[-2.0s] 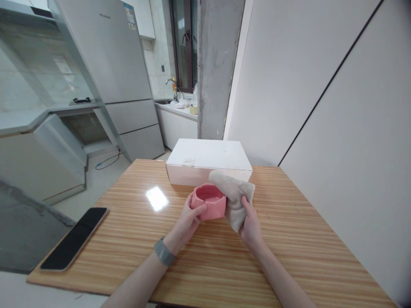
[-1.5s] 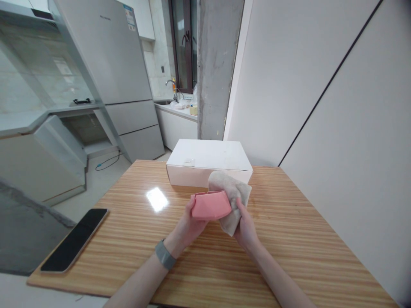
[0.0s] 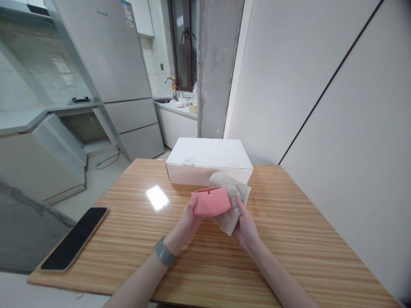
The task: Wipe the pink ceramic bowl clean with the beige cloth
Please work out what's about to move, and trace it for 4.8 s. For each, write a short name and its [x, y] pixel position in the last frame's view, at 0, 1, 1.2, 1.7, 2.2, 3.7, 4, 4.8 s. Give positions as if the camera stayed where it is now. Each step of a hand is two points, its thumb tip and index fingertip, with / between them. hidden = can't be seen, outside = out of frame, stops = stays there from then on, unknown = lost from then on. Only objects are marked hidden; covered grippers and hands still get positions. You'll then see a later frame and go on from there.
pink ceramic bowl: [212, 202] [215, 200] [212, 200] [208, 198] [205, 196] [207, 197] [209, 198] [209, 201]
left hand: [195, 193]/[211, 191] [204, 201]/[207, 189] [202, 201]/[205, 186] [201, 199]/[197, 183] [202, 198]/[191, 181] [212, 209]/[195, 182] [204, 202]/[196, 182] [210, 210]/[198, 183]
right hand: [234, 195]/[224, 191] [241, 193]/[233, 189] [238, 194]/[229, 191] stops

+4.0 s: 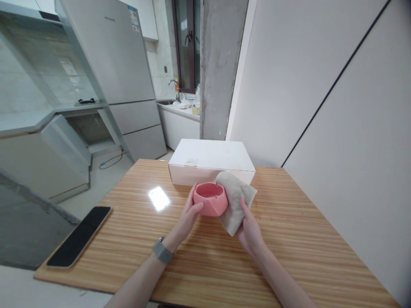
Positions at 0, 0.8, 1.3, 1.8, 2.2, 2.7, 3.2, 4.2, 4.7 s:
pink ceramic bowl: [211, 199] [210, 202] [207, 198] [216, 202] [215, 206] [207, 199] [219, 201] [211, 200] [215, 203]
left hand: [205, 204]/[198, 183] [211, 211]/[200, 184] [209, 207]/[194, 182] [213, 213]/[204, 185] [218, 222]/[203, 187] [212, 210]/[195, 182] [209, 208]/[204, 185] [210, 207]/[200, 185] [216, 219]/[203, 184]

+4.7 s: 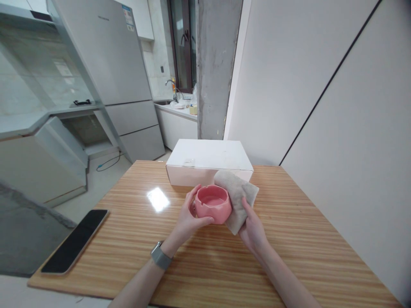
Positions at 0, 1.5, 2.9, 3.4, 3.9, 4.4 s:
beige cloth: [238, 197] [234, 198] [228, 201] [229, 200] [229, 202] [234, 201]
left hand: [214, 219]/[201, 185] [213, 216]/[213, 197] [216, 216]/[200, 187] [214, 210]/[198, 192] [207, 203]/[207, 196] [218, 218]/[204, 191]
right hand: [240, 195]/[232, 191] [235, 199]/[226, 193] [230, 203]/[224, 198] [233, 202]/[228, 197] [234, 201]/[226, 197] [239, 196]/[228, 193]

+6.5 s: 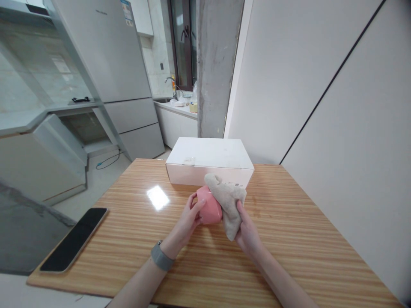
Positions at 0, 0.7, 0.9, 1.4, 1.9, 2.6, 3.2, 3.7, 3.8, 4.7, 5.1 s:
left hand: [204, 199]/[204, 194] [213, 207]/[204, 195] [208, 202]/[210, 200] [210, 205]/[208, 191] [217, 214]/[206, 194] [209, 202]/[205, 189] [217, 215]/[204, 191] [210, 202]/[206, 196] [210, 202]/[207, 196] [212, 207]/[203, 193] [214, 210]/[208, 194]

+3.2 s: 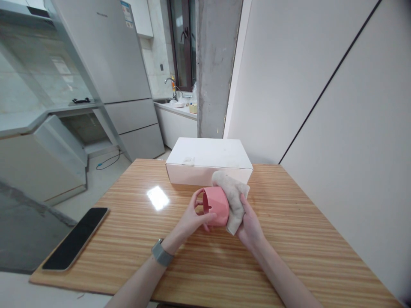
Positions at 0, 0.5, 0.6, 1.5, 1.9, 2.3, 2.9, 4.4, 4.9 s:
left hand: [217, 213]/[204, 190] [210, 201]/[206, 196] [209, 201]/[206, 195] [211, 206]/[203, 193] [213, 209]/[207, 193] [219, 225]/[204, 188] [216, 213]/[204, 193] [220, 225]/[207, 193] [208, 203]/[209, 198]

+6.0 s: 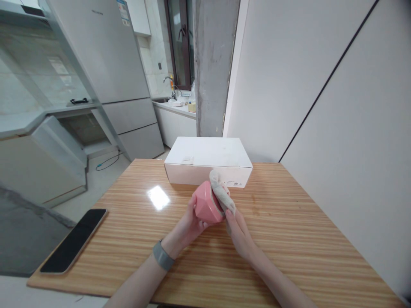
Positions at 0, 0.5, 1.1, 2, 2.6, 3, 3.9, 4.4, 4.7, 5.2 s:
pink ceramic bowl: [208, 203] [206, 202] [202, 196] [200, 196] [204, 199] [204, 200] [212, 210] [222, 217] [248, 209] [272, 202]
beige cloth: [222, 193] [221, 195] [224, 207] [225, 211] [252, 242] [284, 269] [307, 284] stops
left hand: [196, 194]/[215, 194] [195, 194]/[213, 195] [195, 194]/[202, 193] [207, 207]/[189, 183] [206, 207]/[192, 182] [206, 206]/[194, 184] [217, 224]/[207, 192] [227, 243]/[214, 193] [213, 213]/[209, 190] [210, 207]/[211, 196]
right hand: [224, 208]/[221, 191] [224, 211]/[220, 197] [231, 206]/[222, 201] [234, 196]/[222, 194] [256, 225]/[251, 224] [292, 246]/[283, 239] [229, 239]/[233, 193] [223, 245]/[225, 196] [245, 226]/[252, 192] [268, 211]/[278, 188]

